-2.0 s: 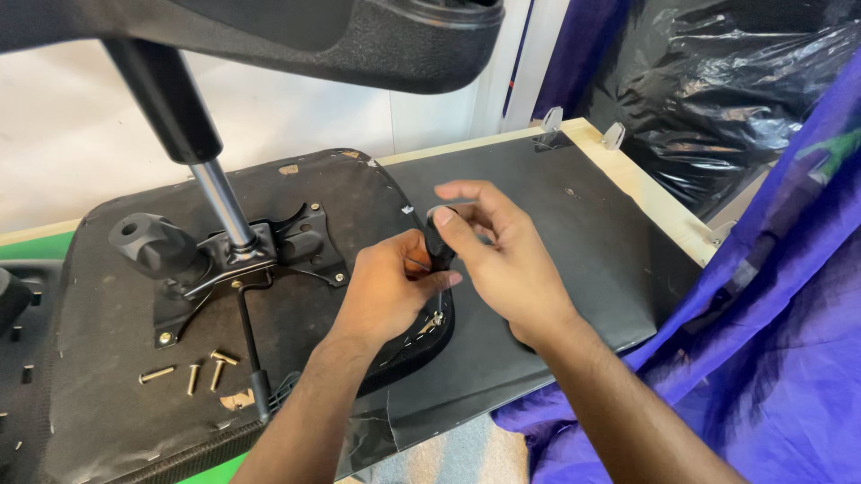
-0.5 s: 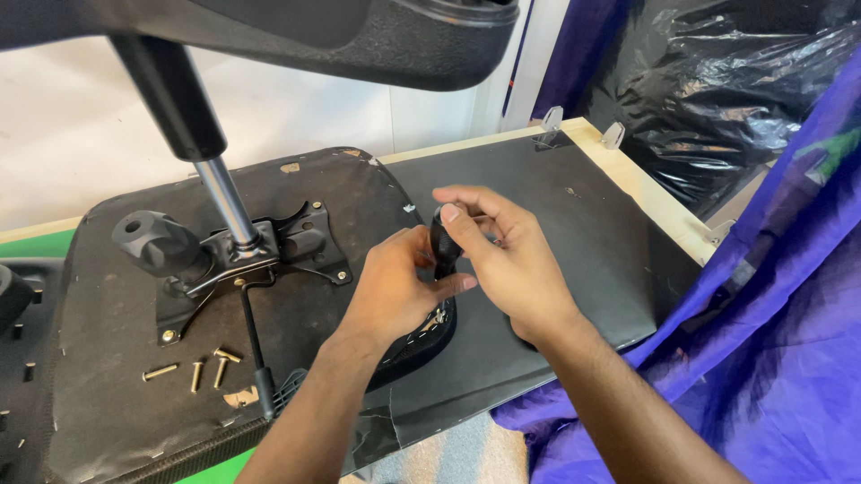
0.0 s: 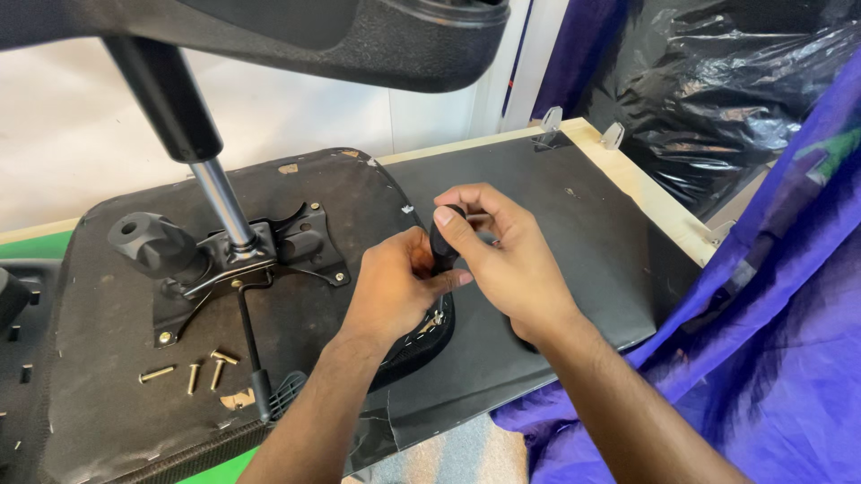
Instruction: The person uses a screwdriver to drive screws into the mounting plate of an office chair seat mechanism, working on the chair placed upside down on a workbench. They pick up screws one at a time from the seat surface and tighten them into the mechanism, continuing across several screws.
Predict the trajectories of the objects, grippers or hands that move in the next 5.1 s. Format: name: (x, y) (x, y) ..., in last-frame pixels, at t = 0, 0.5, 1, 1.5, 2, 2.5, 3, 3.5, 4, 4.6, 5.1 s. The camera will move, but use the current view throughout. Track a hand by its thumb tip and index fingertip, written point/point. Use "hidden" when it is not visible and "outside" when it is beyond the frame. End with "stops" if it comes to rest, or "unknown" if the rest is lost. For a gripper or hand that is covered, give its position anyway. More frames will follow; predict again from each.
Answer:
left hand: (464, 280)/(436, 271) (464, 282)/(431, 275) (465, 280)/(450, 259) (459, 282)/(459, 249) (465, 286)/(442, 255) (465, 284)/(430, 276) (462, 281)/(440, 270) (460, 284)/(447, 265) (458, 280)/(449, 258) stops
right hand: (440, 218)/(436, 209) (450, 214)/(449, 209) (451, 215)/(435, 197) (457, 210)/(438, 208) (450, 214)/(444, 217) (439, 219)/(433, 202) (449, 211)/(435, 213) (452, 215)/(447, 211) (454, 214)/(439, 204) (459, 218)/(440, 209) (457, 229)/(443, 223)

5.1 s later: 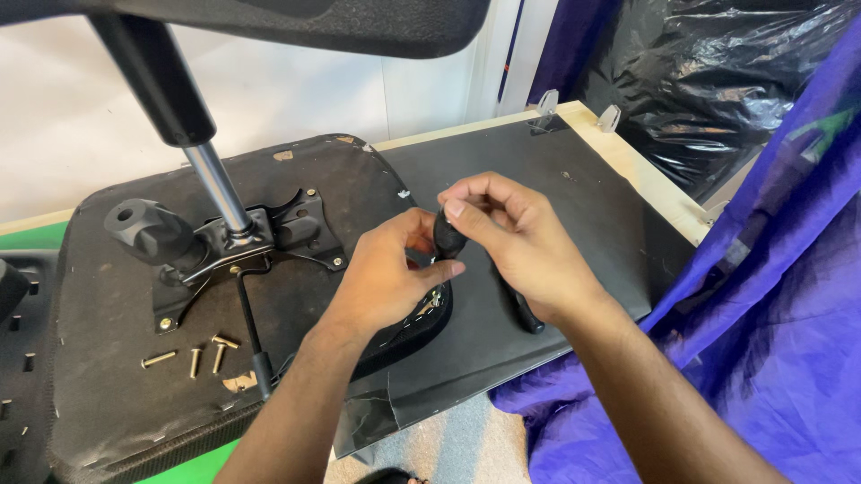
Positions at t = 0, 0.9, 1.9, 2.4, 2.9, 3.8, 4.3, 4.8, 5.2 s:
black-handled screwdriver: (447, 245) (444, 240) (443, 232) (438, 231) (441, 228) (442, 229) (440, 237) (465, 236) (461, 235)
left hand: (460, 268)/(444, 238) (460, 265)/(439, 250) (457, 262)/(450, 238) (459, 259)/(440, 234) (461, 253)/(428, 250) (467, 256)/(453, 234) (468, 259)/(446, 237) (466, 320)/(451, 267) (442, 297)/(436, 280)
right hand: (453, 208)/(440, 204) (452, 198)/(434, 195) (447, 196)/(442, 173) (437, 194)/(424, 182) (435, 196)/(436, 181) (438, 191)/(428, 175) (437, 204)/(445, 184) (473, 202)/(476, 179) (478, 200)/(482, 179)

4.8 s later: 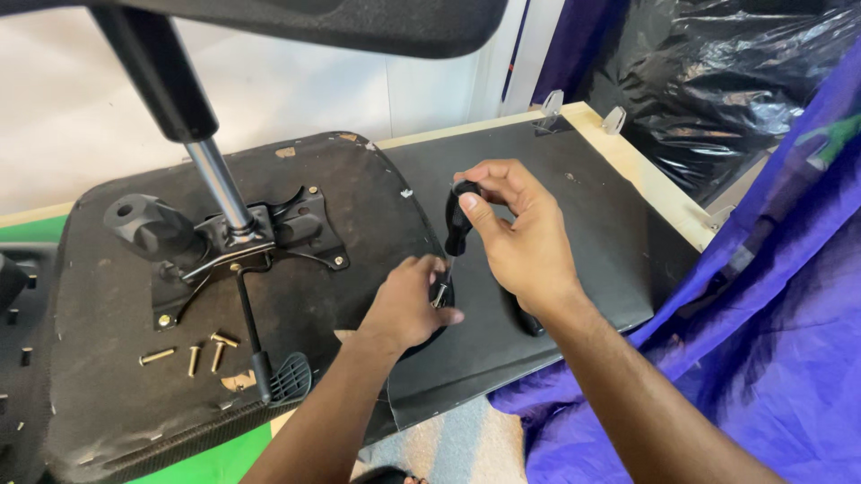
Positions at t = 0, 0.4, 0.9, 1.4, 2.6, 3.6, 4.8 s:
black-handled screwdriver: (456, 235) (453, 234) (420, 232) (363, 236) (317, 198) (322, 198) (329, 196)
brass screw: (439, 294) (434, 285) (351, 286) (242, 288) hidden hidden hidden
left hand: (459, 319)/(444, 266) (436, 296)/(430, 278) (382, 296)/(381, 282) (248, 293)/(239, 276) (315, 219)/(301, 169) (346, 216)/(320, 209) (342, 219)/(332, 187)
right hand: (464, 200)/(468, 177) (470, 198)/(473, 177) (462, 169)/(455, 146) (381, 180)/(375, 158) (313, 180)/(316, 132) (308, 167)/(303, 144) (319, 165)/(323, 138)

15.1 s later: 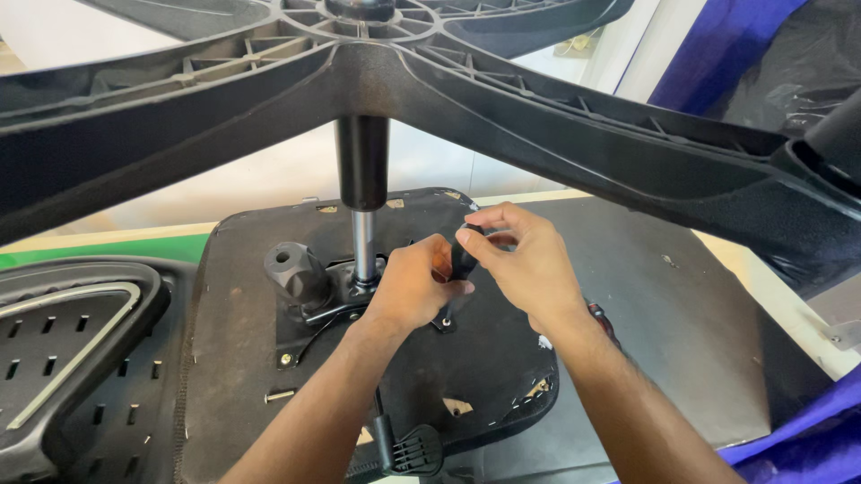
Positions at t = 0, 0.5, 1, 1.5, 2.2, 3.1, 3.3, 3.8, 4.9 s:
right hand: (464, 239)/(468, 224) (466, 240)/(469, 213) (465, 238)/(462, 223) (460, 240)/(468, 225) (457, 239)/(471, 229) (463, 241)/(463, 222) (458, 244)/(457, 224) (453, 245)/(456, 229) (444, 249)/(448, 234)

